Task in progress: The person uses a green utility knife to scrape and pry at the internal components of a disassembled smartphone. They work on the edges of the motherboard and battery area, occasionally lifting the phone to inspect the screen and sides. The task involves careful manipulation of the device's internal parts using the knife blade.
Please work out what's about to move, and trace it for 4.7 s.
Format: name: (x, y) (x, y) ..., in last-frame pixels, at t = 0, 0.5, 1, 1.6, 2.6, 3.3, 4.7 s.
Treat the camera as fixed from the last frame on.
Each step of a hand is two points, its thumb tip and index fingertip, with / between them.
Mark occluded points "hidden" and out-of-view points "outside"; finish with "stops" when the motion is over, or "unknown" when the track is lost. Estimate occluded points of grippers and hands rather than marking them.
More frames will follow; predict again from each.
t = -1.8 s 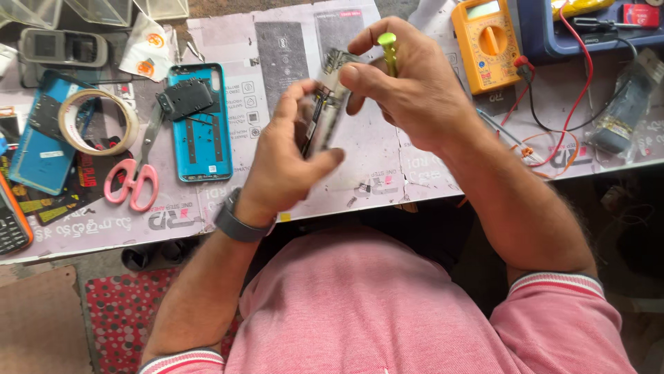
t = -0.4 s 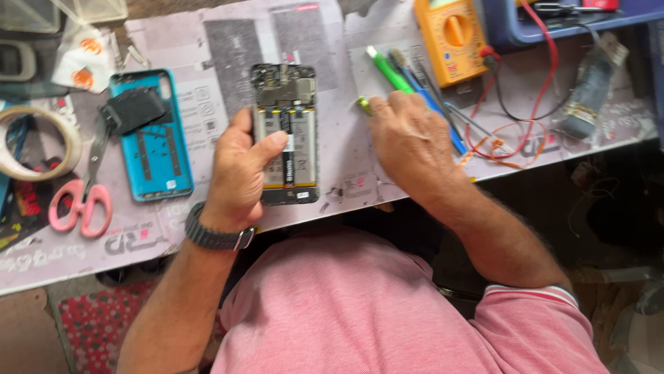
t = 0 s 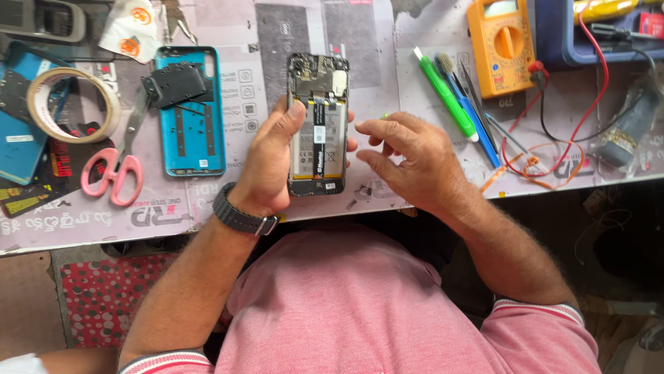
opened black smartphone: (317, 125) (330, 134) (329, 133) (330, 133) (332, 133) (332, 132) (331, 138)
left hand: (298, 106)/(328, 94) (287, 110)/(341, 112) (279, 105)/(345, 111) (280, 106)/(343, 107) (283, 106)/(343, 112) (315, 120)/(336, 100) (335, 142)/(327, 93)
right hand: (362, 153)/(362, 126) (354, 151)/(348, 120) (358, 159)/(339, 136) (358, 162)/(346, 146) (357, 146)/(358, 118) (349, 156)/(352, 132) (359, 138)/(355, 134)

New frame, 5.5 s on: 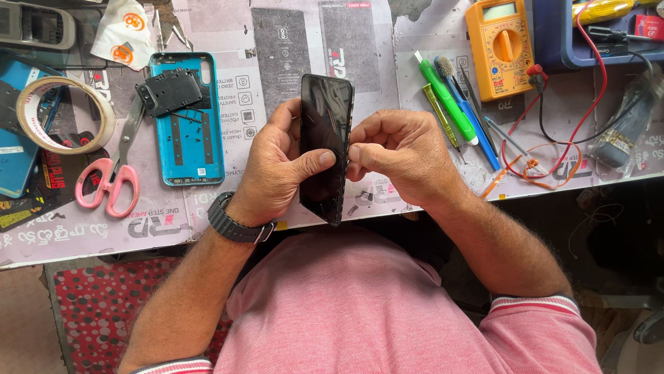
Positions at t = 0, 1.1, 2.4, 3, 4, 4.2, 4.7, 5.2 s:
left hand: (333, 156)/(322, 102) (336, 152)/(316, 94) stops

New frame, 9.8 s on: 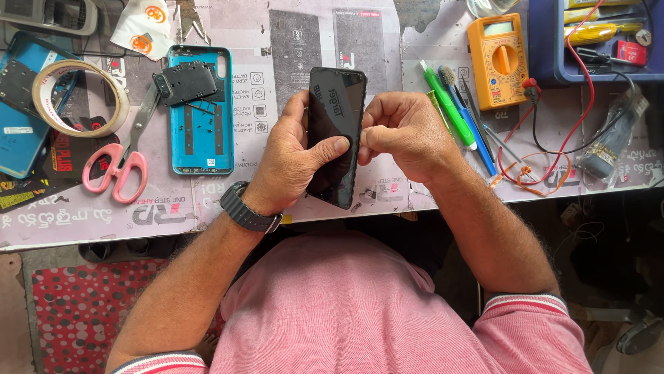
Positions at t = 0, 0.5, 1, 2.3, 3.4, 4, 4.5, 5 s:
opened black smartphone: (336, 137) (337, 137) (332, 133) (360, 114) (334, 157) stops
left hand: (346, 141)/(331, 93) (346, 141)/(331, 93) (342, 137)/(334, 91) (342, 114)/(354, 72) (285, 155)/(318, 120) (288, 157)/(318, 121) (294, 162)/(319, 124) (295, 161)/(319, 127)
right hand: (365, 137)/(366, 132) (364, 136)/(367, 130) (361, 131)/(358, 127) (385, 159)/(379, 111) (372, 180)/(362, 154) (373, 180)/(361, 154) (370, 184)/(358, 156) (366, 183)/(356, 155)

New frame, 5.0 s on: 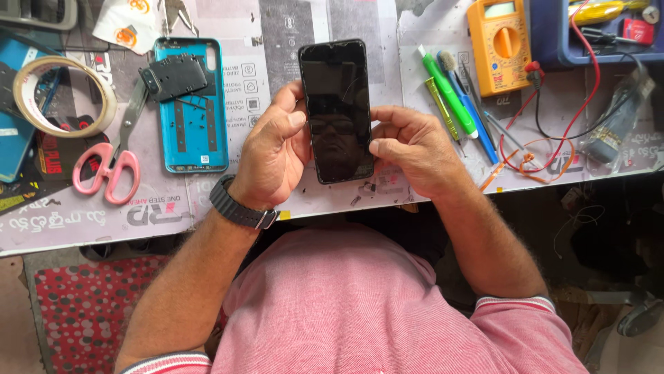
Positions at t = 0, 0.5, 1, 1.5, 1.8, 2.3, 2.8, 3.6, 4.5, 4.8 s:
opened black smartphone: (336, 111) (337, 109) (336, 110) (337, 110) (337, 112) (329, 123) (326, 123) (356, 122) (347, 124) (324, 135)
left hand: (297, 114)/(322, 81) (314, 122)/(324, 80) (317, 127)/(325, 79) (318, 128)/(323, 80) (329, 132)/(325, 82) (337, 129)/(323, 90) (325, 125)/(309, 73) (302, 114)/(349, 104) (324, 128)/(311, 66) (328, 135)/(329, 92)
right hand: (372, 145)/(361, 116) (372, 144)/(359, 115) (371, 144)/(359, 116) (372, 145)/(361, 115) (367, 145)/(358, 118) (362, 142)/(352, 130) (355, 169)/(340, 134) (374, 132)/(378, 114) (381, 145)/(370, 138) (357, 158)/(357, 142)

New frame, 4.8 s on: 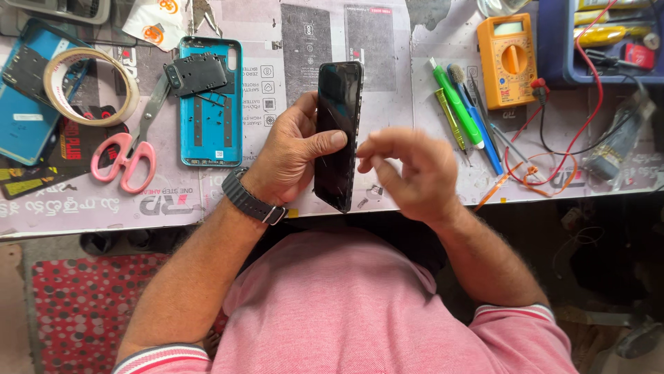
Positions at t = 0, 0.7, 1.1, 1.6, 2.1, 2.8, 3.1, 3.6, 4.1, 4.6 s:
left hand: (343, 136)/(345, 96) (351, 146)/(349, 104) stops
right hand: (369, 160)/(370, 144) (368, 146)/(365, 145) stops

